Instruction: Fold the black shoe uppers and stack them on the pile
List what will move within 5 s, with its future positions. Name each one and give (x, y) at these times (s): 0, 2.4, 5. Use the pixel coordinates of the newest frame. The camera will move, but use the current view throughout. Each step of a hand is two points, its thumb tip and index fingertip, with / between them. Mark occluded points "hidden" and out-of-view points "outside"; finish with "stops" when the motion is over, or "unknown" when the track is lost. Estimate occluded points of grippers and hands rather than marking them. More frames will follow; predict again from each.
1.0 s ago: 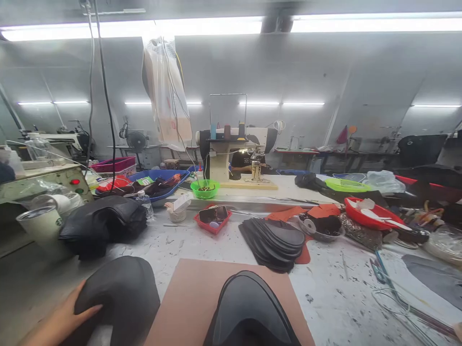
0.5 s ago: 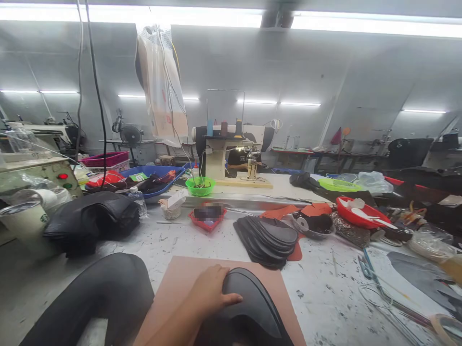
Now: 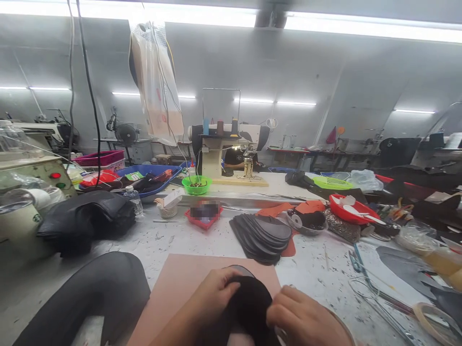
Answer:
black shoe upper: (249, 301) (238, 292) (245, 311)
thin roll of white tape: (339, 329) (349, 331) (292, 315)
left hand: (239, 285)/(247, 286) (228, 279)/(231, 271) (245, 286)/(255, 293)
right hand: (275, 313)/(273, 327) (282, 306)/(272, 316) (266, 287)/(255, 292)

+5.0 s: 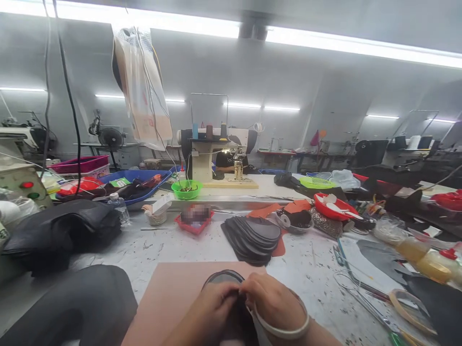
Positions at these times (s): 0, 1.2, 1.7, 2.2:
black shoe upper: (237, 317) (86, 330) (84, 302) (84, 302)
black shoe upper: hidden (223, 310) (223, 310) (226, 300)
left hand: (236, 290)/(246, 297) (98, 299)/(94, 306) (155, 259)/(156, 250) (216, 282)/(218, 275)

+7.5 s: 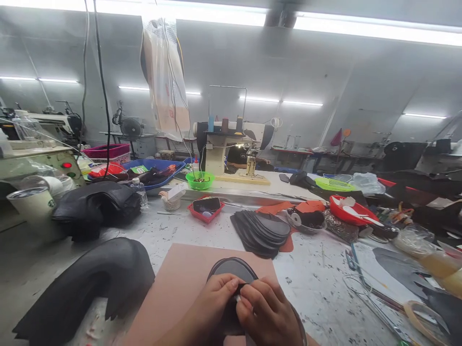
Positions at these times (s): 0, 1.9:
black shoe upper: (231, 312) (121, 260)
thin roll of white tape: (296, 325) (341, 325)
left hand: (244, 279)/(245, 291) (226, 269)/(227, 262)
right hand: (247, 303)/(239, 308) (278, 302)/(267, 308)

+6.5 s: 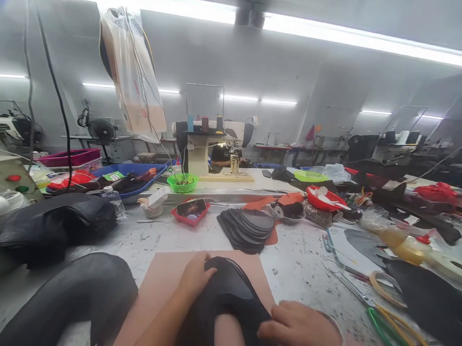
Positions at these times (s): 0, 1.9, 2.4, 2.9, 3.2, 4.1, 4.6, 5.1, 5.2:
black shoe upper: (225, 286) (116, 327) (86, 298) (88, 289) stops
black shoe upper: hidden (220, 297) (220, 297) (224, 287) (227, 297) (214, 312) (218, 320) stops
thin roll of white tape: (328, 329) hidden hidden (316, 315) (256, 277) (278, 321) (271, 322) (278, 322) (281, 327)
left hand: (214, 270)/(213, 262) (118, 301)/(121, 303) (90, 260)/(89, 250) (212, 274)/(211, 267) (231, 276)/(241, 280) (216, 270)/(218, 277) (223, 302)/(231, 283) (216, 302)/(218, 281) (215, 303)/(215, 284)

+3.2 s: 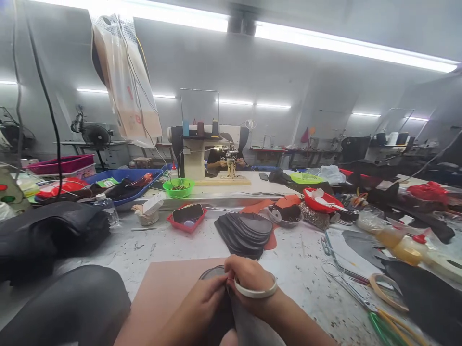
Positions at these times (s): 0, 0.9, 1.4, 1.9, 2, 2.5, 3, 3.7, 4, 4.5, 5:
black shoe upper: (226, 309) (212, 327) (216, 335) (215, 334) (217, 336) (217, 332) (215, 332) (218, 337) (217, 343) (222, 343) (227, 343)
thin roll of white tape: (256, 285) (279, 335) (272, 336) (279, 336) (283, 341) (275, 344) (274, 344) (271, 341) (266, 340) outside (273, 337)
left hand: (230, 285)/(240, 289) (214, 280)/(216, 287) (222, 315)/(229, 293) (214, 315)/(216, 292) (213, 316)/(213, 295) (219, 314)/(213, 292) (216, 321)/(217, 279) (224, 328)/(221, 281) (221, 325)/(219, 284) (224, 311)/(221, 283) (235, 321)/(224, 286)
right hand: (237, 276)/(227, 271) (233, 310)/(228, 316) (233, 312)/(229, 323) (232, 331)/(229, 334) (236, 341)/(232, 341) (231, 327)/(229, 334) (234, 327)/(229, 332) (229, 326)/(233, 331) (233, 309)/(229, 322) (232, 308)/(232, 328) (245, 301)/(242, 315)

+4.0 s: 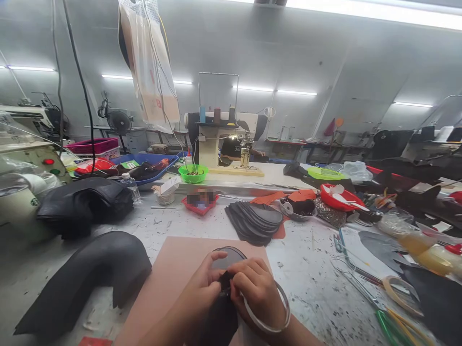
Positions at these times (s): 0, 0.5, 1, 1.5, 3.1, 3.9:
black shoe upper: (224, 301) (228, 301) (232, 302) (230, 303) (257, 312) (248, 317)
thin roll of white tape: (267, 306) (268, 311) (274, 304) (273, 304) hidden (298, 292)
left hand: (228, 288)/(227, 257) (231, 278)/(229, 257) (240, 287)/(231, 260) (236, 285)/(229, 259) (239, 292)/(247, 259) (237, 302)/(245, 267)
right hand: (239, 278)/(235, 287) (238, 276)/(237, 292) (250, 273)/(247, 283) (236, 280)/(246, 290) unknown

